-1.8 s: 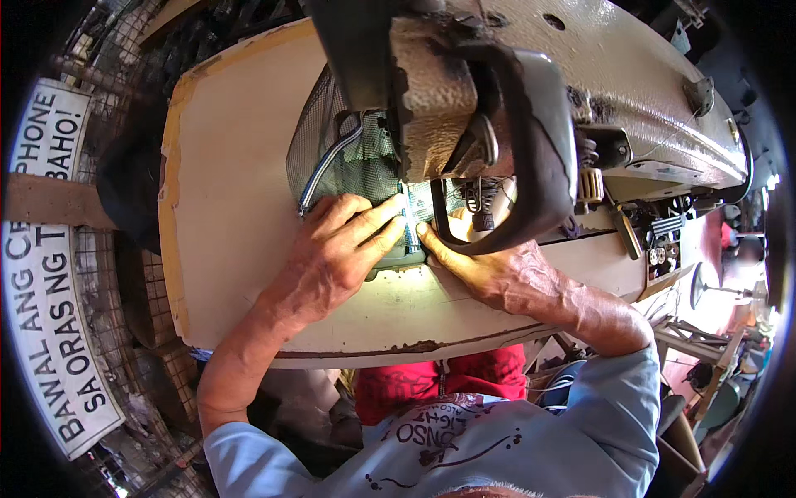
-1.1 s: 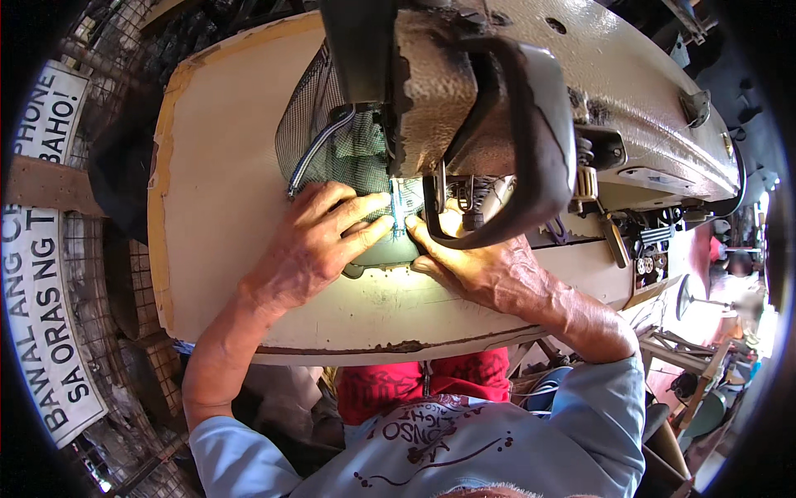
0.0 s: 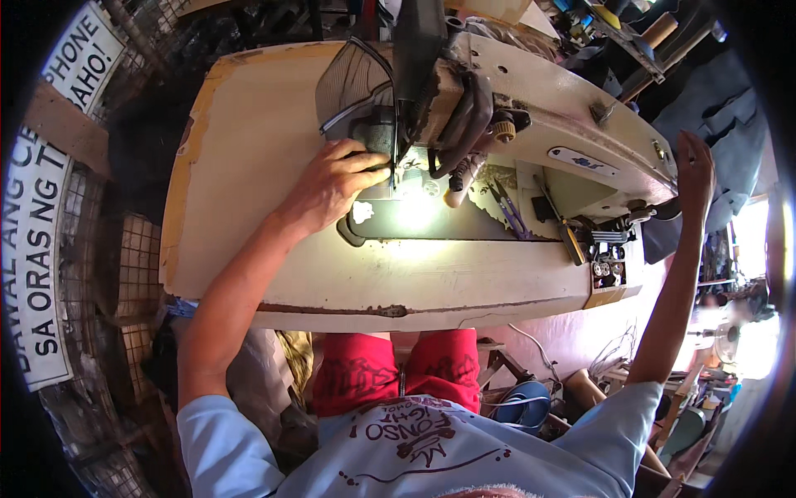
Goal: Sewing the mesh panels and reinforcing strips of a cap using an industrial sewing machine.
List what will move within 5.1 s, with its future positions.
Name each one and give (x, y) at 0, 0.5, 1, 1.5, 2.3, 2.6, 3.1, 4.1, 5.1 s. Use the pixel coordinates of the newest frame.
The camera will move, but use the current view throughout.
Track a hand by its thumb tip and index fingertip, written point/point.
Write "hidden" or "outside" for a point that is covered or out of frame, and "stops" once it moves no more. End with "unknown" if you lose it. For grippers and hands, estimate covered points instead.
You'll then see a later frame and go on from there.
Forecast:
black mesh cap crown with striped strips: (361, 106) (356, 90) (296, 99) (241, 129) (254, 159) (257, 157) (256, 154) (259, 154) (263, 191)
purple-handled thread snips: (509, 209) (509, 209) (509, 209) (509, 209) (439, 228) (406, 211) (402, 200) (407, 193) (517, 229)
left hand: (358, 182)/(386, 171) (364, 156)/(396, 136) (325, 165)/(347, 134) (301, 161)/(321, 142) (381, 187)/(364, 185) (384, 187)/(366, 181) (384, 176)/(371, 166) (382, 168)/(369, 162) (319, 265)/(321, 227)
right hand: (686, 137)/(686, 129) (677, 174)/(678, 152) (682, 181)/(682, 170) (662, 215)/(672, 208) (455, 234)/(451, 217) (385, 223)/(396, 213) (373, 207)/(389, 194) (378, 194)/(393, 197) (354, 314)/(326, 286)

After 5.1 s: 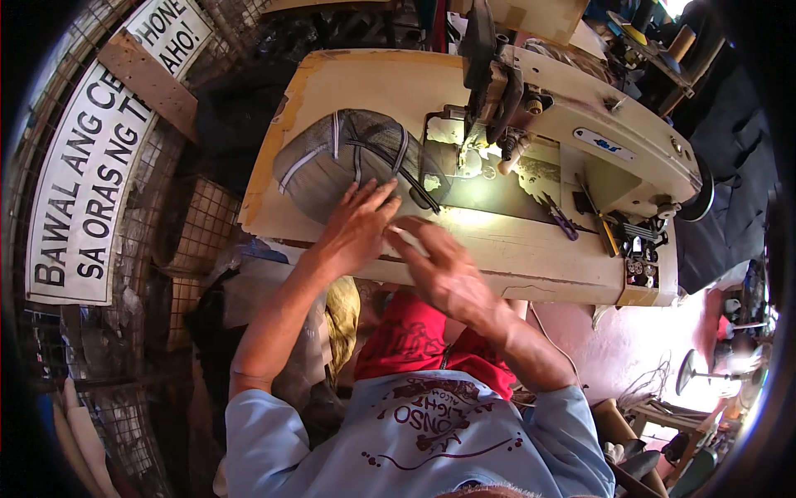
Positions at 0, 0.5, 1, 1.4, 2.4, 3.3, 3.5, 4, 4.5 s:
black mesh cap crown with striped strips: (348, 159) (355, 169) (341, 179) (362, 218) (419, 303) (434, 340) (435, 333) (441, 359) (444, 351)
left hand: (387, 228)/(394, 196) (405, 237)/(400, 205) (382, 184)/(380, 175) (370, 187)/(376, 174) (327, 277)/(376, 263) (362, 297)/(386, 294) (360, 297)/(374, 296) (407, 345)/(421, 329) (405, 335)/(414, 326)
right hand: (413, 268)/(394, 237) (425, 153)/(417, 107) (400, 176)/(384, 129) (403, 308)/(383, 278) (495, 296)/(481, 283) (499, 305)/(486, 289) (499, 307)/(485, 292) (480, 334)/(466, 316) (488, 339)/(475, 311)

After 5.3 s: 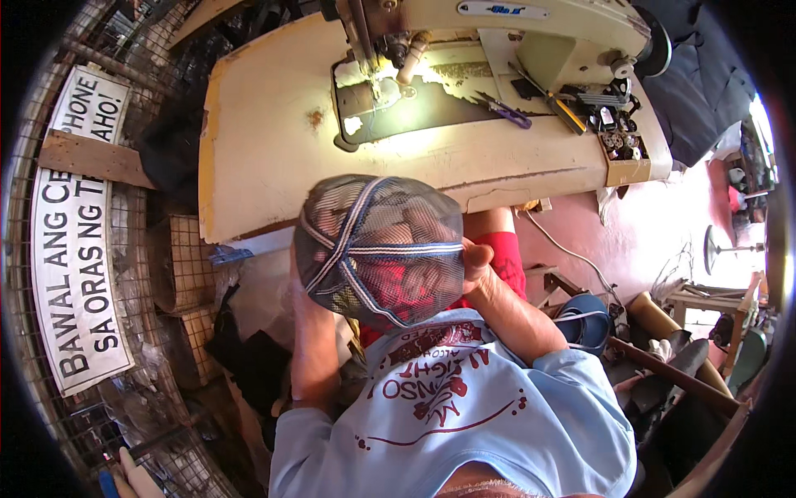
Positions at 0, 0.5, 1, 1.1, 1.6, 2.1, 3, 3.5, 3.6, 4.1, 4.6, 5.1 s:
black mesh cap crown with striped strips: (379, 249) (380, 180) (377, 174) (377, 174) (371, 170) (350, 194) (336, 217) (347, 210) (354, 211) (356, 216) (351, 220) (361, 220)
left hand: (327, 233)/(328, 203) (278, 221)/(345, 178) (313, 219)/(328, 195) (316, 224)/(328, 203) (296, 232)/(300, 211) (303, 257)/(298, 199) (264, 279)/(306, 195) (319, 255)/(301, 214) (323, 254)/(304, 212) (324, 259)/(321, 212) (319, 263)/(317, 212) (301, 267)/(316, 215)
right hand: (484, 249)/(398, 220) (491, 168)/(424, 160) (416, 221)/(397, 156) (405, 199)/(393, 144) (455, 117)/(372, 108) (494, 251)/(406, 159) (436, 204)/(399, 177) (511, 208)/(412, 183) (507, 195)/(412, 180) (434, 205)/(407, 192) (440, 195)/(408, 188) (484, 190)/(419, 190)

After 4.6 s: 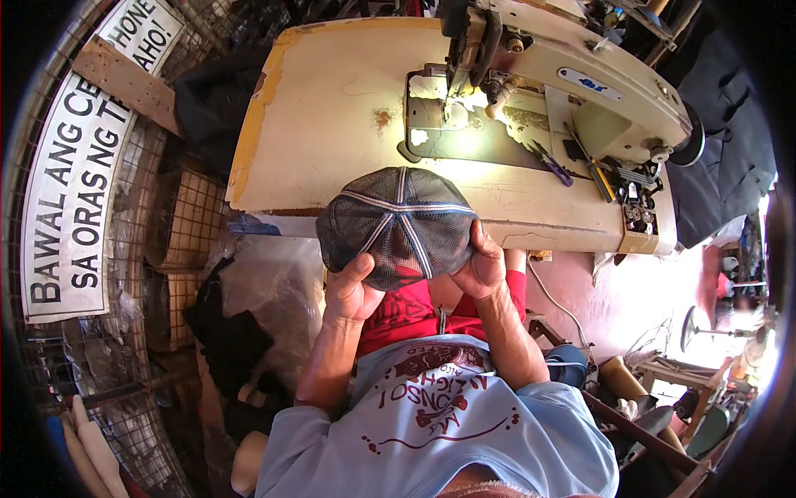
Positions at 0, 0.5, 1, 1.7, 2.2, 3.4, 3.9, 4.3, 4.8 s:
black mesh cap crown with striped strips: (398, 227) (408, 230) (426, 250) (412, 197) (398, 158) (417, 158) (428, 151) (430, 154) (439, 149)
left hand: (362, 261)/(366, 210) (342, 260)/(368, 213) (312, 265)/(358, 225) (382, 176)/(394, 139) (444, 194)/(429, 160) (443, 175)/(441, 149) (450, 179)/(449, 151) (451, 179)/(448, 152) (447, 172)/(421, 119)
right hand: (483, 226)/(454, 212) (520, 231)/(464, 216) (528, 248)/(481, 228) (504, 230)/(461, 207) (468, 180)/(478, 130) (483, 116)/(478, 96) (489, 121)/(480, 102) (492, 126)/(487, 107) (488, 156)/(510, 120)

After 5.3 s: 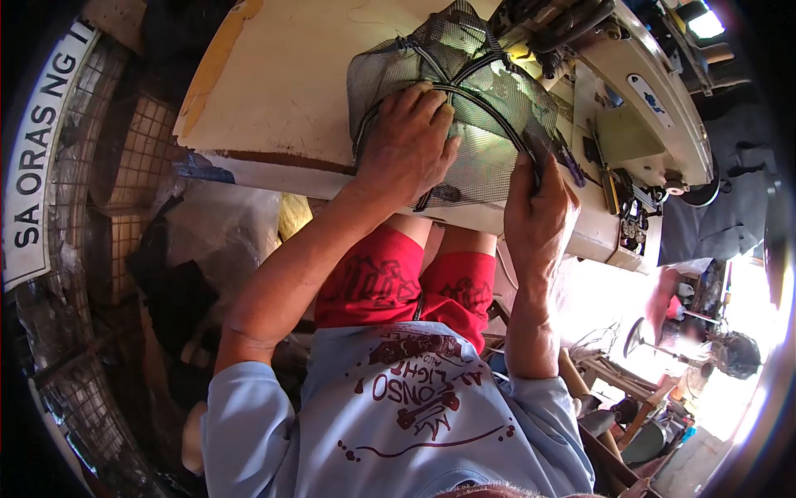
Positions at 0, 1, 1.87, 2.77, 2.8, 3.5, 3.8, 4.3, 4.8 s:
black mesh cap crown with striped strips: (453, 106) (424, 99) (435, 97) (442, 98) (442, 98) (426, 95) (433, 96) (430, 90) (426, 114)
purple-handled thread snips: (568, 161) (568, 161) (568, 161) (568, 161) (568, 161) (555, 143) (593, 205) hidden hidden
left hand: (456, 139)/(450, 106) (442, 82)/(438, 74) (430, 96)/(427, 88) (440, 89)/(441, 83) (440, 89)/(442, 83) (432, 83)/(431, 81) (433, 80)/(430, 82) (433, 87)/(432, 89) (420, 95)/(413, 87)
right hand: (521, 160)/(526, 143) (504, 166)/(511, 138) (511, 159)/(515, 138) (509, 158)/(514, 135) (510, 158)/(514, 135) (555, 151)/(559, 146) (590, 231)/(605, 203) (468, 121)/(464, 111) (460, 126)/(460, 128)

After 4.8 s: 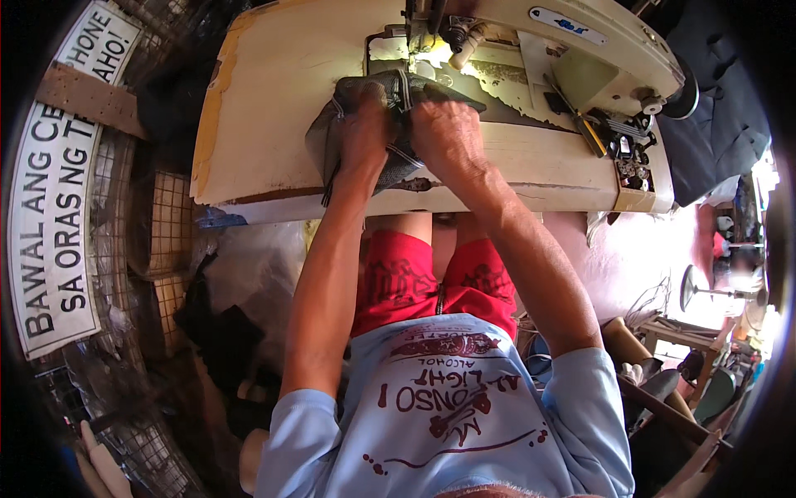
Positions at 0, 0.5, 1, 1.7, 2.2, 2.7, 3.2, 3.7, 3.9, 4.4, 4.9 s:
black mesh cap crown with striped strips: (392, 124) (387, 126) (386, 126) (371, 125) (364, 119) (365, 119) (377, 123) (395, 128) (391, 124) (382, 119) (390, 116)
left hand: (384, 110)/(377, 105) (380, 113)/(374, 92) (381, 112)/(377, 95) (366, 105)/(359, 90) (357, 110)/(342, 114) (358, 110)/(342, 116) (361, 118)/(356, 112) (374, 121)/(373, 115) (366, 100)/(365, 90) (376, 95)/(371, 102) (379, 93)/(372, 94)
right hand: (418, 124)/(421, 126) (408, 114)/(413, 118) (410, 113)/(412, 116) (393, 127)/(401, 124) (389, 116)/(392, 123) (388, 112)/(390, 120) (396, 106)/(398, 100) (454, 130)/(448, 119) (453, 138)/(446, 124) (423, 151)/(423, 148) (430, 151)/(421, 143)

